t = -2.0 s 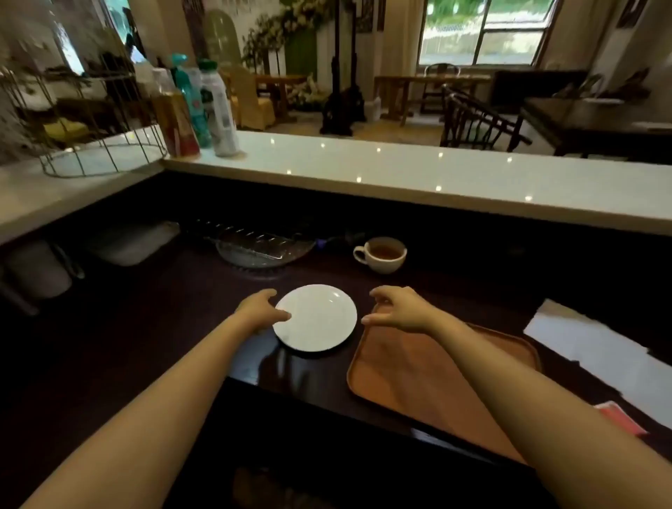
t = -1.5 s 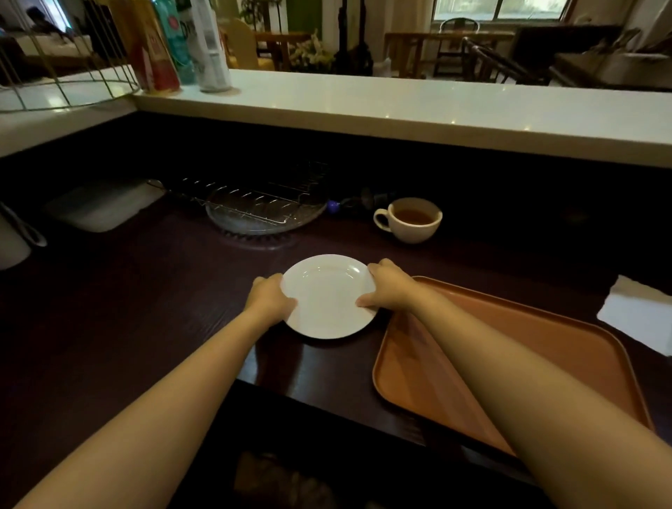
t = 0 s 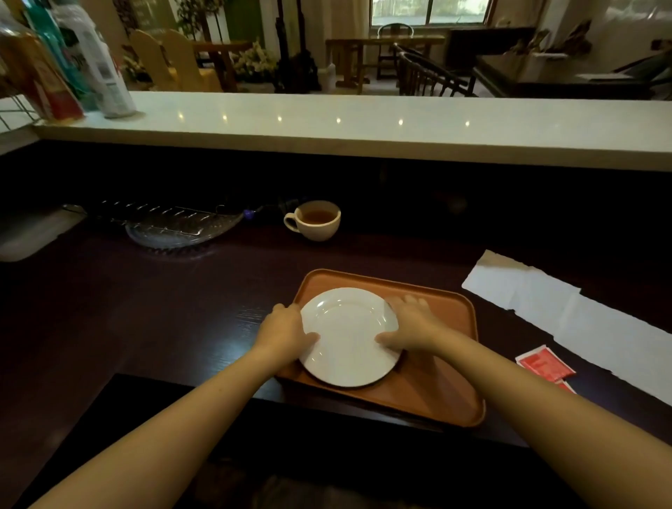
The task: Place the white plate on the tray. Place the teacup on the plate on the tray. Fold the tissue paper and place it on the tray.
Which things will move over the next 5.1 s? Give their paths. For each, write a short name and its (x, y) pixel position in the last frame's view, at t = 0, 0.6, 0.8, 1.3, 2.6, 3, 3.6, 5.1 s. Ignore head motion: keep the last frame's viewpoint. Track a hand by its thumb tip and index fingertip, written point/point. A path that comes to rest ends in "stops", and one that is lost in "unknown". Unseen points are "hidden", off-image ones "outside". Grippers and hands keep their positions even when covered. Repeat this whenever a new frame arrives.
white teacup: (317, 219) (317, 219) (317, 219) (318, 220) (324, 278) (348, 312) (357, 319) (353, 318)
white tissue paper: (620, 342) (620, 342) (620, 342) (620, 342) (620, 342) (620, 342) (620, 342) (590, 342)
left hand: (317, 330)/(298, 312) (289, 256)/(265, 230) (292, 246)/(274, 220) (303, 237)/(297, 220) (313, 303)/(291, 283) (342, 340)/(312, 323) (358, 333)/(320, 294) (634, 348)/(643, 360)
right hand: (374, 335)/(384, 297) (323, 264)/(344, 240) (319, 249)/(342, 231) (314, 236)/(337, 221) (327, 298)/(344, 269) (353, 337)/(362, 297) (376, 344)/(383, 297) outside

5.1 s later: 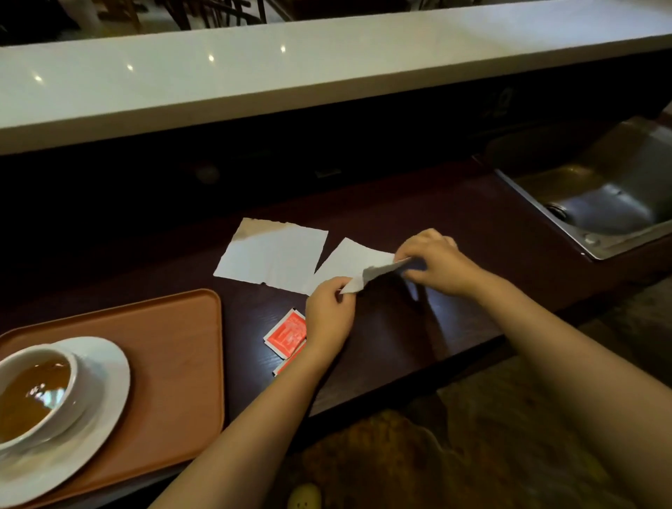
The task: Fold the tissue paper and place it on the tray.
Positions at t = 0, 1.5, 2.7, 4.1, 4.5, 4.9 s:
white tissue paper: (362, 268) (237, 291) (168, 355) stops
white tissue paper: (273, 255) (273, 255) (287, 250) (287, 245) (197, 303) (179, 338)
left hand: (350, 285)/(359, 292) (212, 316)/(208, 301) (304, 278)/(301, 265) (264, 259)/(271, 255) (174, 313)/(163, 292) (167, 360)/(144, 333)
right hand: (401, 273)/(390, 261) (236, 249)/(233, 246) (319, 263)/(316, 257) (287, 241)/(287, 235) (203, 270)/(205, 268) (197, 290)/(194, 266)

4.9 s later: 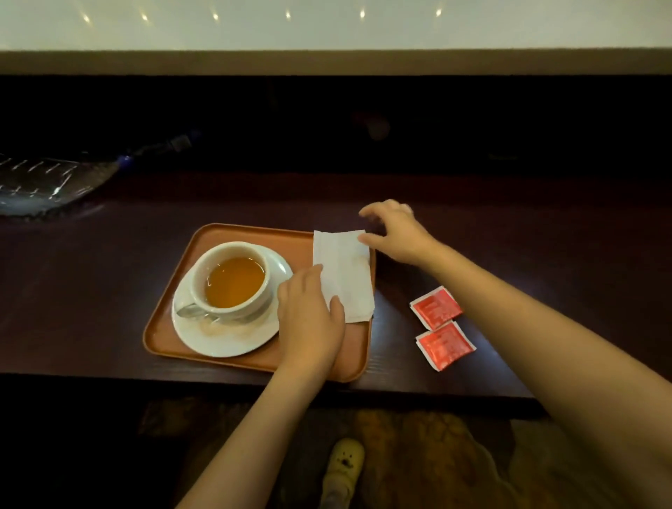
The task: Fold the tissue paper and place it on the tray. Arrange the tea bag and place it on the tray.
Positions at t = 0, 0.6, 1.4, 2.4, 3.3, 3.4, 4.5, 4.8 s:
red tea bag packet: (445, 345) (448, 345) (441, 306) (440, 306) (333, 338) (327, 345) (319, 361) (319, 361)
red tea bag packet: (436, 307) (436, 307) (442, 310) (440, 303) (333, 335) (328, 342) (319, 358) (319, 358)
left hand: (336, 289)/(321, 259) (453, 360)/(429, 318) (444, 323)/(424, 293) (431, 284)/(433, 283) (335, 352)/(321, 313) (331, 355)/(319, 315) (177, 333)/(168, 296) (188, 330)/(180, 288)
right hand: (361, 236)/(362, 214) (461, 342)/(466, 313) (444, 318)/(435, 285) (449, 318)/(441, 280) (344, 354)/(342, 311) (340, 359)/(341, 319) (264, 307)/(264, 266) (250, 311)/(251, 269)

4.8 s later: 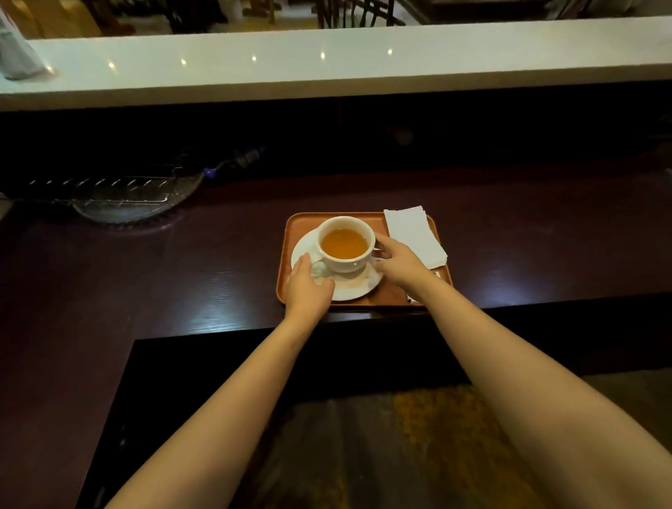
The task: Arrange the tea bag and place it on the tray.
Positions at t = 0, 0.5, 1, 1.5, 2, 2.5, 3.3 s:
left hand: (327, 278)/(307, 253) (307, 268)/(307, 241) (306, 285)/(312, 258) (307, 276)/(311, 252) (402, 254)/(416, 221) (409, 268)/(413, 248) (406, 289)/(402, 264)
right hand: (368, 261)/(360, 233) (374, 266)/(372, 242) (383, 278)/(382, 264) (379, 271)/(378, 254) (426, 256)/(416, 243) (425, 254)/(417, 246) (438, 282)/(433, 264)

